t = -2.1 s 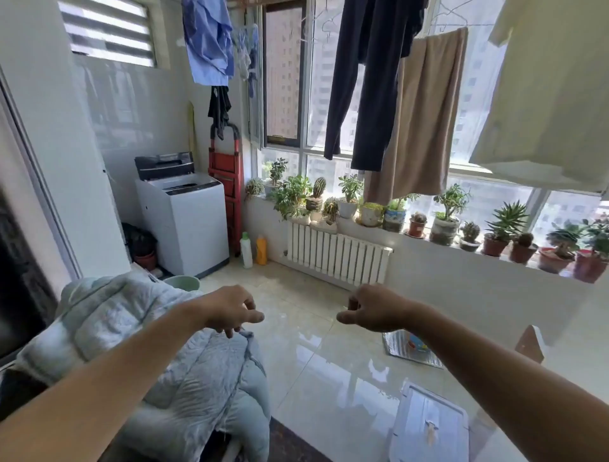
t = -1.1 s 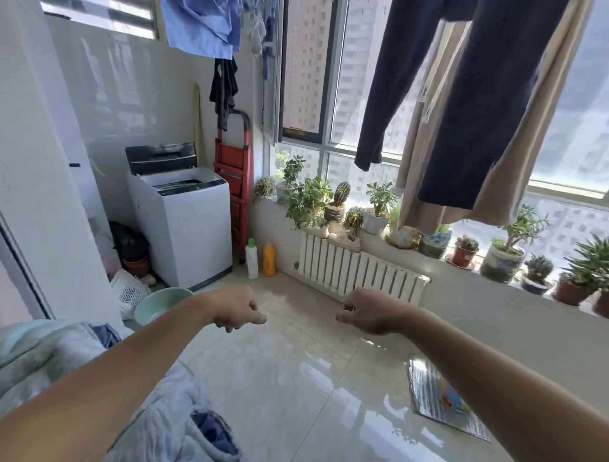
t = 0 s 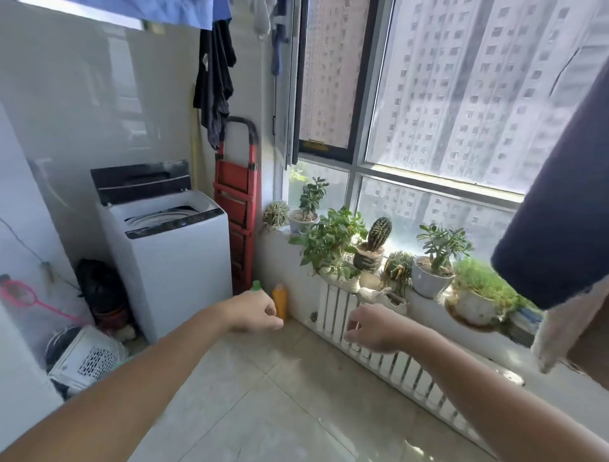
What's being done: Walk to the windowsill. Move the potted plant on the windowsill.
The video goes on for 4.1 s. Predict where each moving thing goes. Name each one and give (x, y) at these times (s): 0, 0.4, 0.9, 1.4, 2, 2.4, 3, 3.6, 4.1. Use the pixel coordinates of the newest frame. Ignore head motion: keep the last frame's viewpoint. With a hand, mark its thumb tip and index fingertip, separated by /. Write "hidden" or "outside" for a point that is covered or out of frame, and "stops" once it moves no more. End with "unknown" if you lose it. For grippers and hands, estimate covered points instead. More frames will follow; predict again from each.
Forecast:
left hand: (283, 322)/(266, 329) (285, 257)/(273, 264) (287, 223)/(281, 227) (286, 205)/(281, 208) (288, 206)/(288, 204) (292, 210)/(292, 215) (289, 216)/(291, 216) (291, 218)/(291, 217) (294, 220)/(293, 219)
right hand: (346, 329)/(357, 334) (323, 263)/(328, 269) (319, 221)/(322, 228) (312, 206)/(312, 212) (324, 206)/(321, 208) (326, 207)/(324, 207) (318, 215)/(320, 214) (318, 222)/(319, 218) (320, 219)/(318, 219)

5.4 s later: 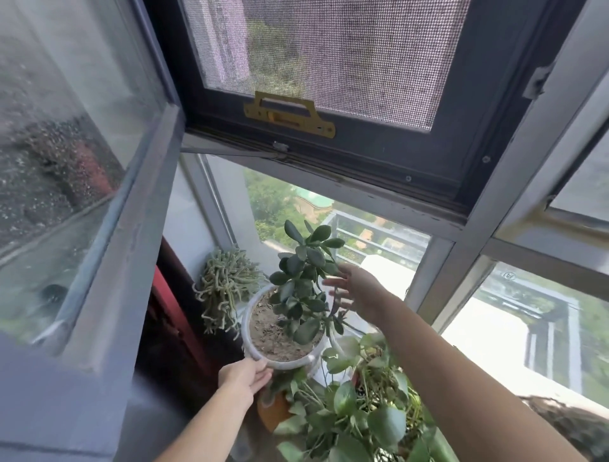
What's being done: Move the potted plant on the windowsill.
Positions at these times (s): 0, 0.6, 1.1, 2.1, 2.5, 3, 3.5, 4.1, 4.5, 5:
leafy potted pothos: (360, 405) (360, 405) (360, 405) (360, 405) (385, 415) (377, 409) (378, 410) (379, 411) (392, 437) (392, 437)
left hand: (269, 366)/(264, 364) (274, 364)/(266, 363) (282, 369)/(275, 368) (356, 373)/(342, 378) (360, 405)/(370, 399) (352, 394)/(356, 398) (358, 398)/(360, 399) (354, 389)/(350, 391) (354, 408)/(356, 387) outside
right hand: (335, 264)/(321, 278) (309, 237)/(313, 256) (362, 263)/(363, 288) (428, 443)/(424, 447) (413, 444)/(400, 443) (402, 457)/(389, 450) (405, 461)/(393, 444) (406, 455)/(404, 448) outside outside

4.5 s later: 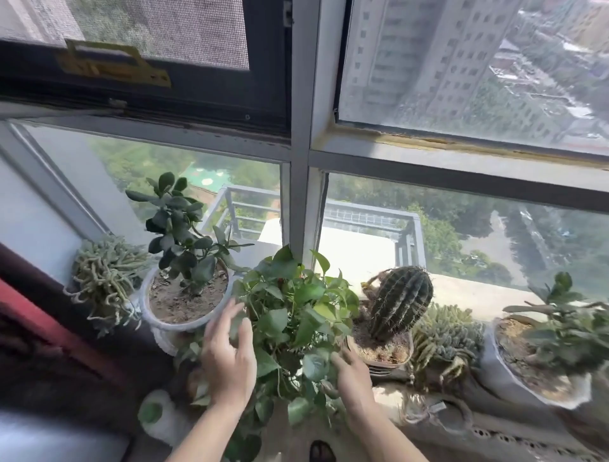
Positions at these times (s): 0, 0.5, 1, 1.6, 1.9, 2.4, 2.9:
left hand: (245, 318)/(247, 304) (385, 412)/(369, 370) (378, 377)/(353, 339) (361, 361)/(337, 336) (365, 364)/(338, 336) (365, 366)/(340, 335) (368, 365)/(346, 341)
right hand: (331, 356)/(339, 345) (396, 388)/(402, 367) (398, 376)/(395, 346) (390, 376)/(384, 353) (395, 376)/(388, 353) stops

